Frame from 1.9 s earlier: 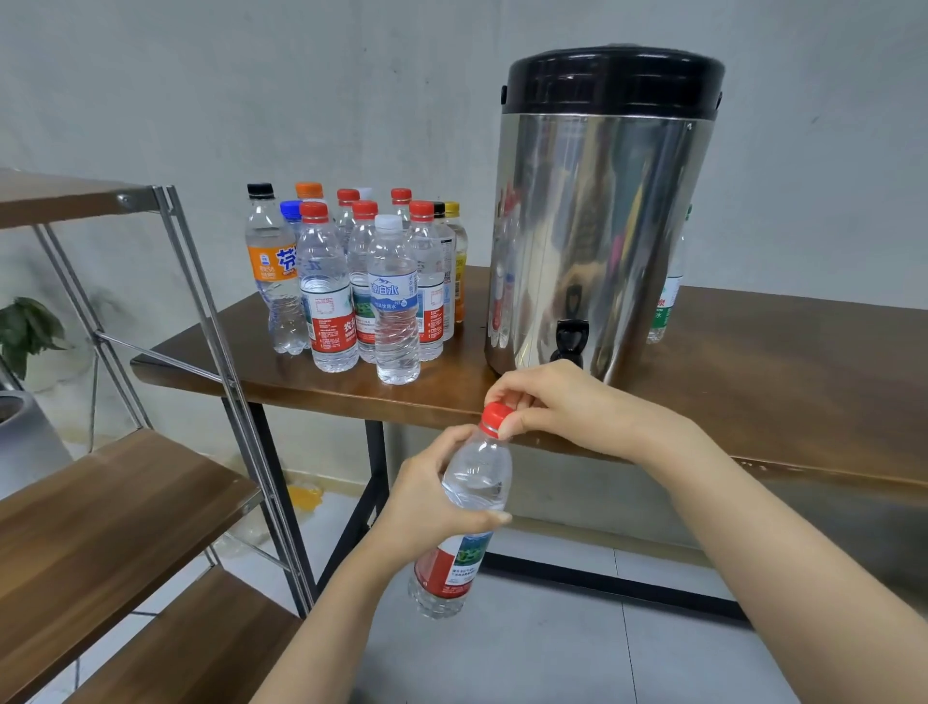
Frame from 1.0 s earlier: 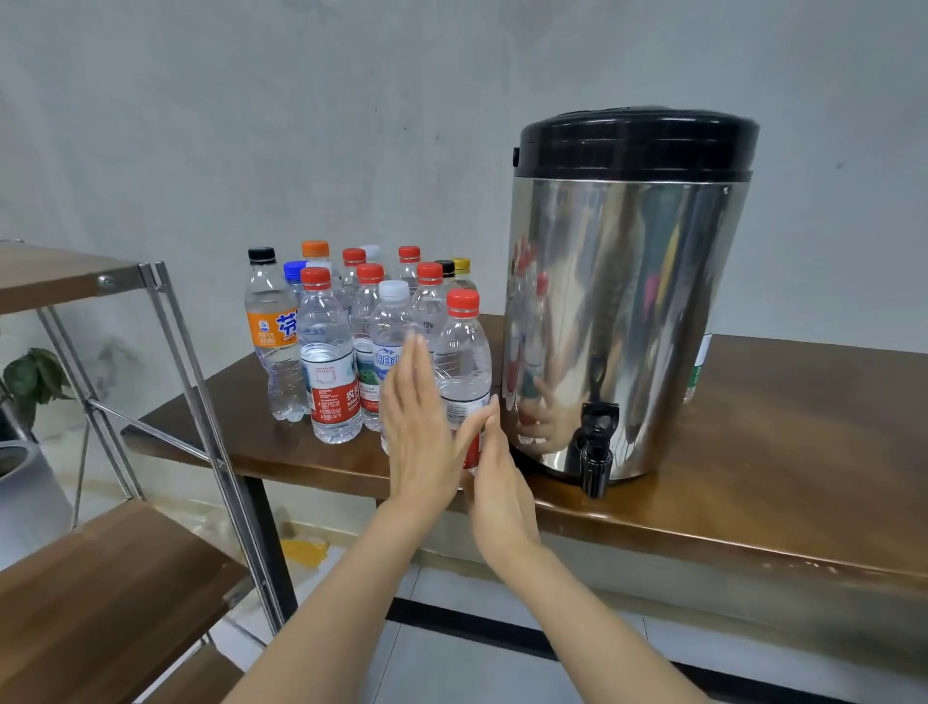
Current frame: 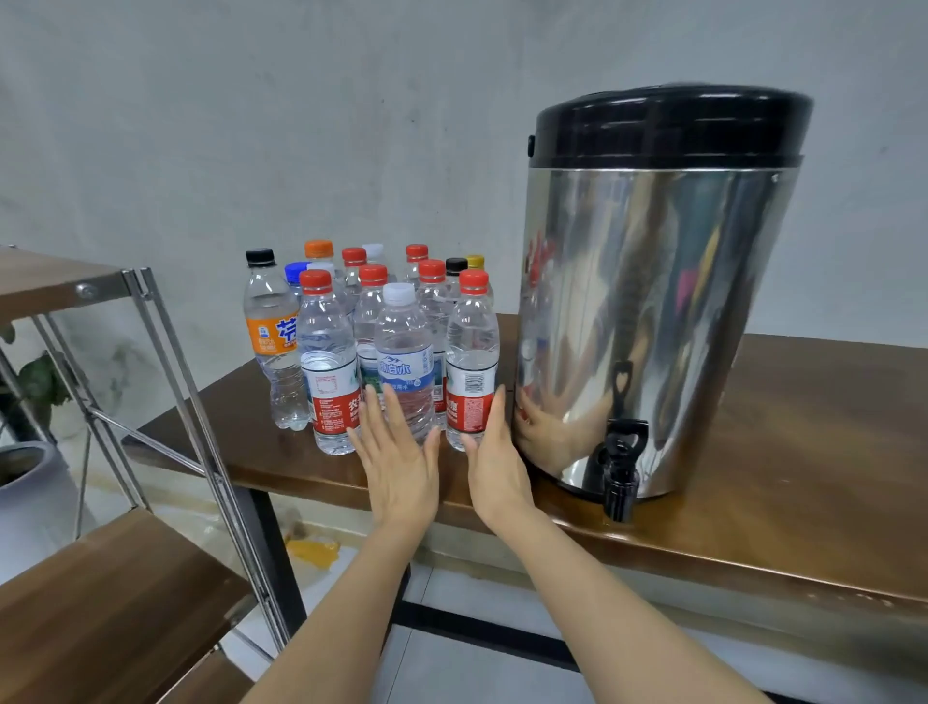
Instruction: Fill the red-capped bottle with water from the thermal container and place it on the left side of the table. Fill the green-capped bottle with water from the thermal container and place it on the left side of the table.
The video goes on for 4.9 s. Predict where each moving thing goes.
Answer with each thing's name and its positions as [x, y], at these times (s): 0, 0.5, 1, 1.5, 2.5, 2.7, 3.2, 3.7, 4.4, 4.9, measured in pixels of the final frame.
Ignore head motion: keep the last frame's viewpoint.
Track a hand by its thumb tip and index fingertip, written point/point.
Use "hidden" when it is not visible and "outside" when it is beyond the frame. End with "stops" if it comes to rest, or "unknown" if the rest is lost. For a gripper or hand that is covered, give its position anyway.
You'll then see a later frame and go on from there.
green-labeled water bottle: [731, 344] [731, 344] [731, 344] [731, 344] [786, 341] [854, 366] [892, 520] [662, 649] [622, 640] [626, 665]
green bottle cap: hidden [744, 260] [744, 260] [744, 260] [806, 265] [886, 275] [916, 380] [693, 524] [716, 563] [683, 570]
left hand: [434, 423]/[380, 384] [527, 509]/[533, 474] [814, 499]/[801, 470] [746, 444]/[746, 407] [720, 439]/[718, 405] [763, 444]/[749, 422] [922, 547]/[791, 435] [683, 625]/[619, 523] [650, 640]/[596, 535] [649, 662]/[609, 565]
right hand: [461, 433]/[503, 383] [570, 525]/[552, 504] [845, 475]/[831, 457] [787, 407]/[789, 390] [732, 397]/[756, 370] [785, 427]/[813, 399] [764, 617]/[790, 521] [730, 509]/[716, 507] [624, 528]/[670, 534] [630, 551]/[648, 546]

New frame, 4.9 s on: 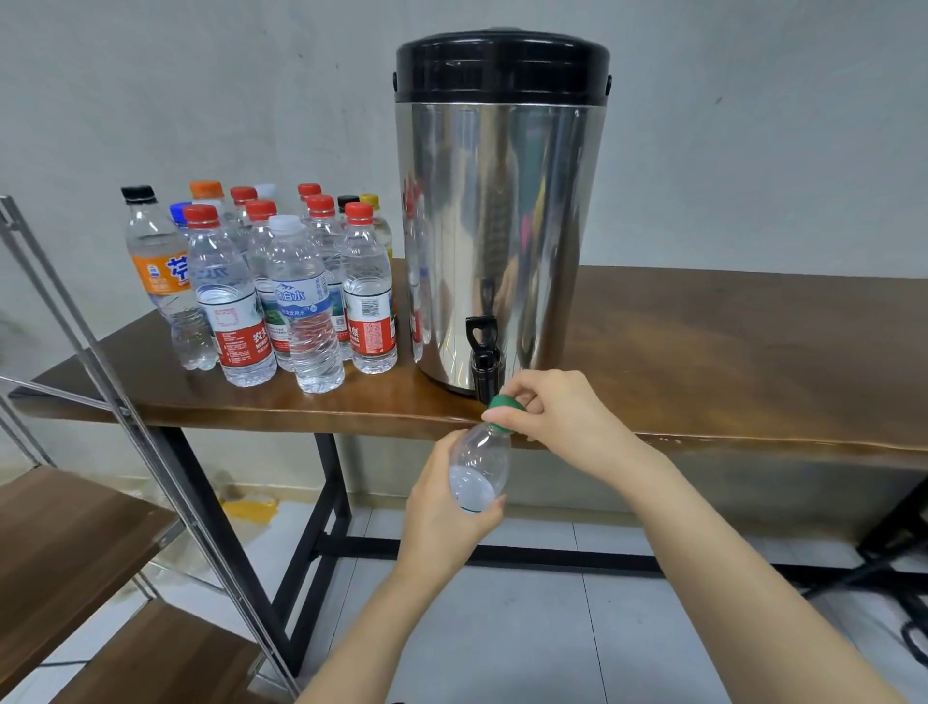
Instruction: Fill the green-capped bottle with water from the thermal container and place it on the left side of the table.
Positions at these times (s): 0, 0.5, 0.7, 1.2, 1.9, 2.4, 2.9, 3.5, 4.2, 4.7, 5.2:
green-labeled water bottle: [471, 483] [457, 517] [466, 496] [481, 482] stops
green bottle cap: [503, 408] [549, 397] stops
black tap lever: [481, 332] [481, 332] [481, 332] [481, 332] [482, 330] [485, 358] [498, 372] [502, 361] stops
left hand: [506, 498]/[476, 433] [497, 485]/[451, 430] [505, 469]/[465, 416] [516, 463]/[484, 411] stops
right hand: [482, 413]/[498, 411] [536, 406]/[537, 386] [543, 410]/[546, 389] [545, 411]/[544, 383] [467, 320]/[464, 318] [494, 356]/[487, 346] [475, 383]/[494, 372] [507, 372]/[511, 362] [505, 367]/[512, 368] stops

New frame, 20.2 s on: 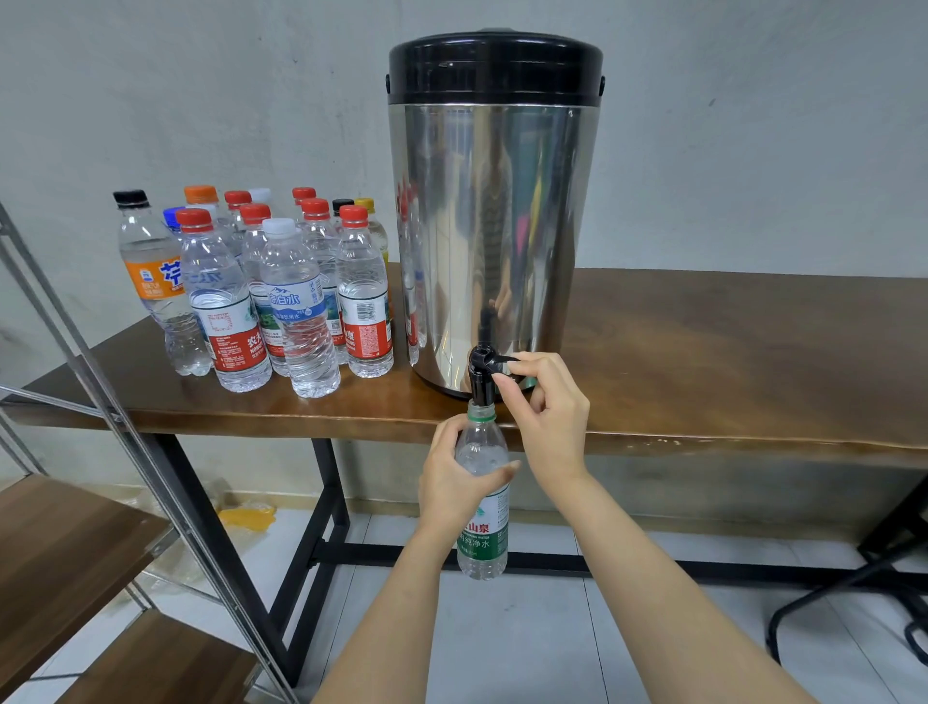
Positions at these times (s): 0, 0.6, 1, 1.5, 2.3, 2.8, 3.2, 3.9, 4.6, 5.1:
green-labeled water bottle: [481, 494] [482, 493] [482, 493] [483, 493] [481, 493] [479, 493] [484, 489] [483, 488] [475, 509] [430, 518]
green bottle cap: hidden hidden hidden hidden hidden hidden hidden hidden [552, 406] [487, 395]
black tap lever: [500, 361] [500, 362] [500, 361] [501, 361] [500, 362] [499, 364] [499, 366] [482, 334] stops
left hand: [517, 464]/[478, 415] [515, 463]/[477, 416] [520, 465]/[481, 418] [519, 464]/[478, 417] [517, 463]/[479, 419] [517, 465]/[483, 423] [522, 459]/[488, 420] [520, 461]/[483, 417] [513, 487]/[476, 439] [480, 506]/[434, 444]
right hand: [504, 371]/[508, 368] [504, 370]/[509, 367] [502, 370]/[508, 369] [504, 371]/[509, 367] [504, 370]/[508, 368] [504, 381]/[503, 370] [503, 376]/[506, 370] [452, 320]/[468, 327] [537, 410]/[541, 384] [484, 407]/[465, 379]

